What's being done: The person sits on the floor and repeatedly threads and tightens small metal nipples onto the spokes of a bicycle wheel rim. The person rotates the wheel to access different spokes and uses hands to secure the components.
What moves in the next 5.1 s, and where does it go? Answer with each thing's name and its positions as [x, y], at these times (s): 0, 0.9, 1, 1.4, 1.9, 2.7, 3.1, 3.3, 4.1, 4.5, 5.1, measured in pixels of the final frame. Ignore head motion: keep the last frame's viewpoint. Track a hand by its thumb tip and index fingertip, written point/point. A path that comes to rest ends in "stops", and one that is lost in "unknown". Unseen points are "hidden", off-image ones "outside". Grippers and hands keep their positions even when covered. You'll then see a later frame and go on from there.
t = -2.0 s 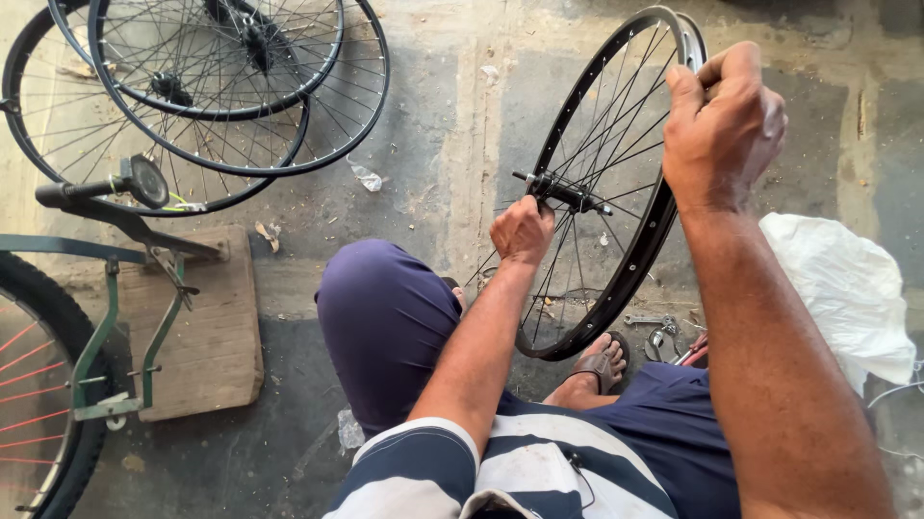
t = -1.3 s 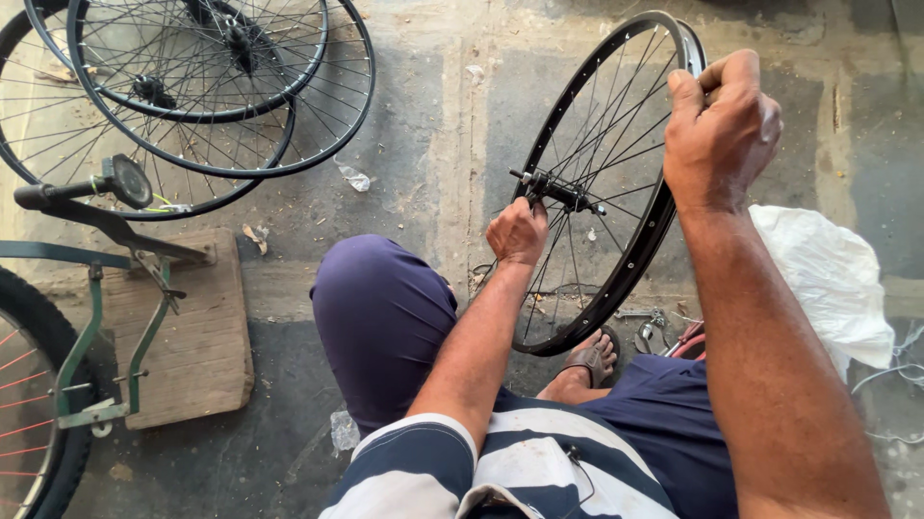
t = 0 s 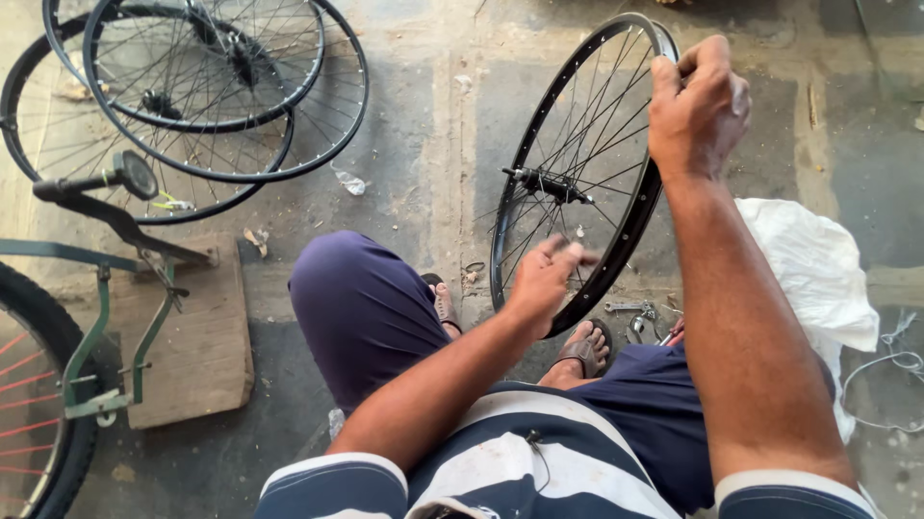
black spoked bicycle wheel, partly laced: [573, 182] [581, 179] [582, 181] [580, 180] [563, 209] [565, 207] [562, 204] [565, 198] [577, 204] [560, 195] [560, 195]
left hand: [578, 247]/[585, 249] [610, 241]/[614, 236] [612, 240]/[615, 235] [610, 241]/[614, 237] [608, 241]/[602, 256] [615, 236]/[631, 230] [612, 236]/[629, 234] [617, 236]/[630, 227] [639, 248]/[639, 251] [626, 238]/[636, 234] [622, 235]/[631, 225]
right hand: [661, 58]/[683, 70] [649, 294]/[645, 283] [639, 285]/[640, 277] [622, 263]/[627, 252] [621, 256]/[625, 227] [629, 250]/[639, 210] [625, 248]/[638, 201] [637, 242]/[655, 212] [642, 194]/[689, 142] [618, 182]/[634, 160] [637, 234]/[637, 220]

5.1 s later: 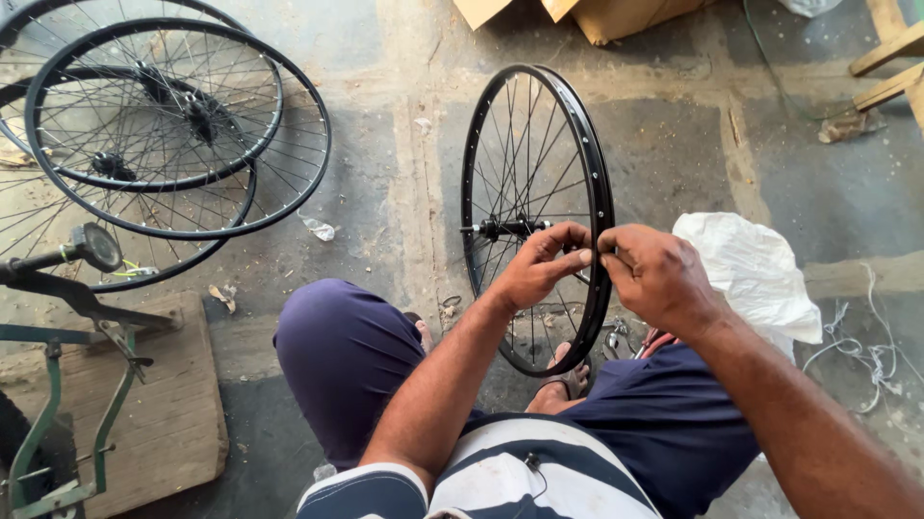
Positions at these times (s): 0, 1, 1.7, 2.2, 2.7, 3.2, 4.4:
black spoked bicycle wheel, partly laced: [528, 225] [533, 227] [531, 220] [531, 220] [531, 216] [532, 215] [544, 202]
left hand: [589, 258]/[596, 247] [586, 248]/[601, 244] [582, 243]/[595, 237] [587, 241]/[597, 239] [586, 238]/[594, 235] [592, 232]/[590, 246] [593, 249]/[586, 243]
right hand: [604, 256]/[603, 243] [570, 190]/[602, 155] [563, 179]/[592, 146] [563, 177]/[591, 145] [565, 173]/[593, 141] [566, 172]/[591, 142] [619, 321]/[616, 312]

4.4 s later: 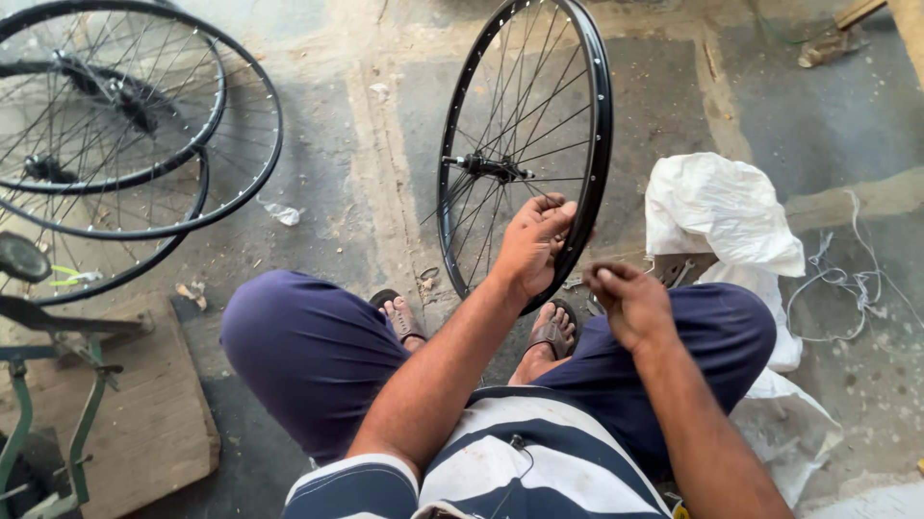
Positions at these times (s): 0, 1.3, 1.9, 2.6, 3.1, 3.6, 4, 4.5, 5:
left hand: [568, 206]/[562, 200] [568, 207]/[561, 199] [573, 205]/[565, 195] [566, 201]/[564, 192] [553, 207]/[548, 199] [563, 205]/[559, 190] [534, 203]/[535, 202] [542, 206]/[543, 202] [472, 197]/[463, 180]
right hand: [604, 276]/[600, 268] [587, 225]/[589, 214] [587, 230]/[592, 215] [576, 107]/[599, 90] [553, 97]/[587, 90] [565, 91]/[594, 79] [533, 97]/[562, 84] [532, 95]/[562, 76] [566, 97]/[590, 89]

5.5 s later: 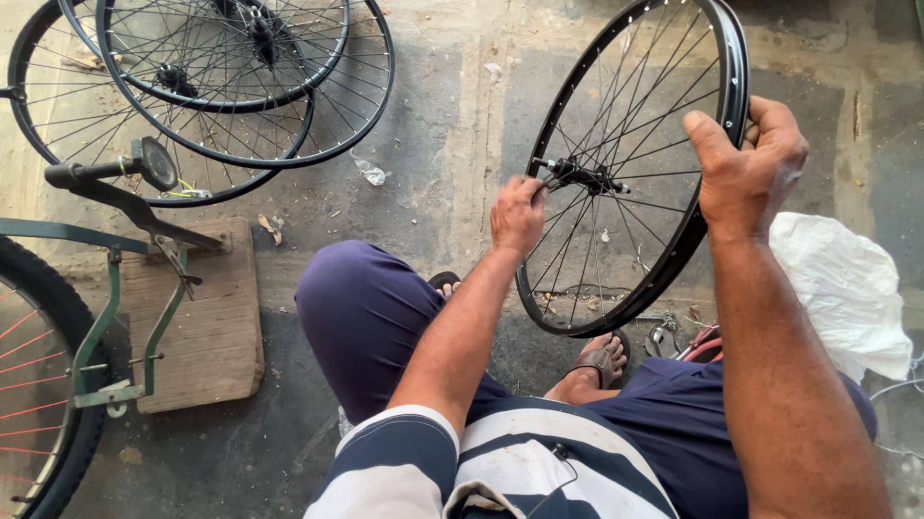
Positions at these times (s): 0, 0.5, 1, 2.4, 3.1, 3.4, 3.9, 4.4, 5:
black spoked bicycle wheel, partly laced: [618, 170] [606, 173] [604, 175] stops
left hand: [546, 186]/[546, 183] [563, 194]/[549, 195] [553, 183]/[543, 191] [626, 256]/[627, 253] [645, 247]/[633, 243] [645, 247]/[633, 242] [647, 238]/[636, 234] [649, 237]/[640, 233] [651, 239]/[644, 232]
right hand: [697, 123]/[727, 112] [669, 124]/[700, 115] [664, 127]/[695, 119] [743, 158]/[730, 169] [700, 326]/[694, 314] [692, 310]/[682, 301] [712, 299]/[707, 291] [688, 276]/[687, 264] [678, 257]/[693, 253]

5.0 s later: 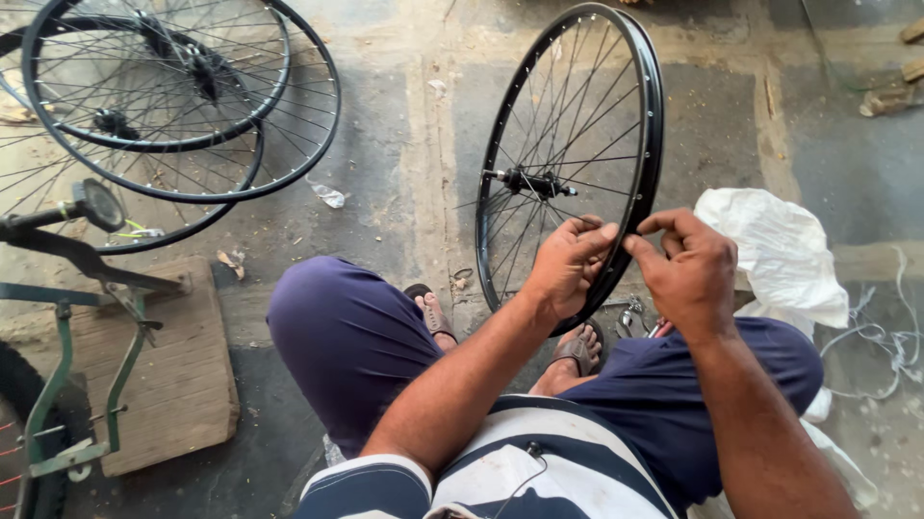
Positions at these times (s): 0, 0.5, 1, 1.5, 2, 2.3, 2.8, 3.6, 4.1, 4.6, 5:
black spoked bicycle wheel, partly laced: [559, 177] [560, 177] [556, 175] [560, 178] [560, 178] [562, 180] [551, 182] [553, 179] [557, 168] [563, 159] [558, 157]
left hand: [607, 226]/[599, 222] [609, 222]/[599, 211] [602, 221]/[587, 233] [625, 243]/[630, 238] [630, 237]/[633, 234] [632, 236]/[631, 237] [604, 235]/[599, 238] [601, 232]/[603, 233] [580, 228]/[579, 230] [604, 233]/[606, 229] [599, 228]/[601, 223]
right hand: [632, 239]/[645, 233] [618, 128]/[643, 134] [609, 134]/[631, 140] [623, 147]/[643, 143] [626, 145]/[644, 142] [624, 148]/[641, 146] [594, 149]/[617, 149] [594, 142]/[617, 144] [620, 102]/[645, 128] [668, 221]/[663, 208] [645, 276]/[643, 270]

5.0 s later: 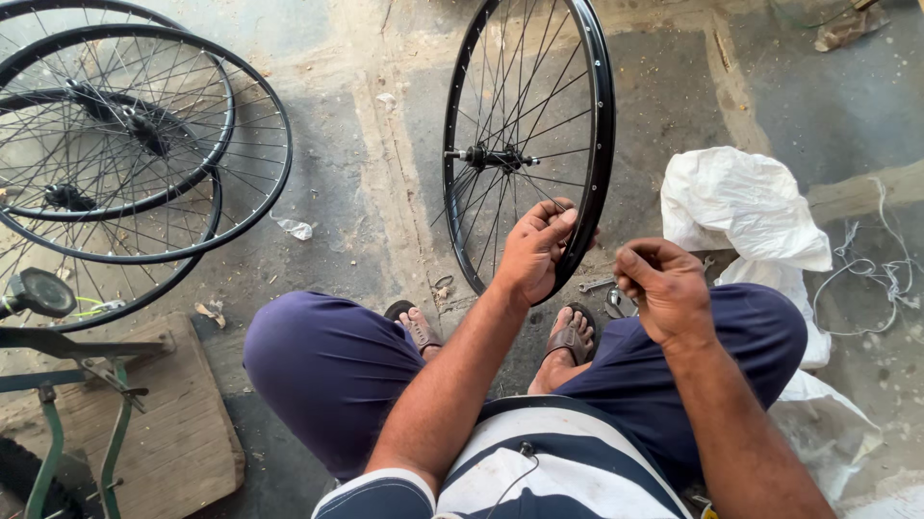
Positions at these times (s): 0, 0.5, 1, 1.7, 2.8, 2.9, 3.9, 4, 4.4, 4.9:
left hand: [570, 214]/[571, 208] [572, 214]/[572, 205] [574, 214]/[574, 203] [581, 213]/[578, 200] [551, 214]/[545, 198] [554, 212]/[548, 195] [563, 214]/[558, 201] [569, 204]/[564, 198] [489, 190]/[477, 180] [498, 198]/[493, 190]
right hand: [623, 254]/[622, 248] [593, 231]/[595, 219] [590, 228]/[598, 218] [590, 107]/[629, 83] [538, 106]/[569, 103] [540, 104]/[570, 102] [551, 102]/[584, 97] [559, 100]/[591, 92] [577, 105]/[604, 104] [576, 105]/[603, 105]

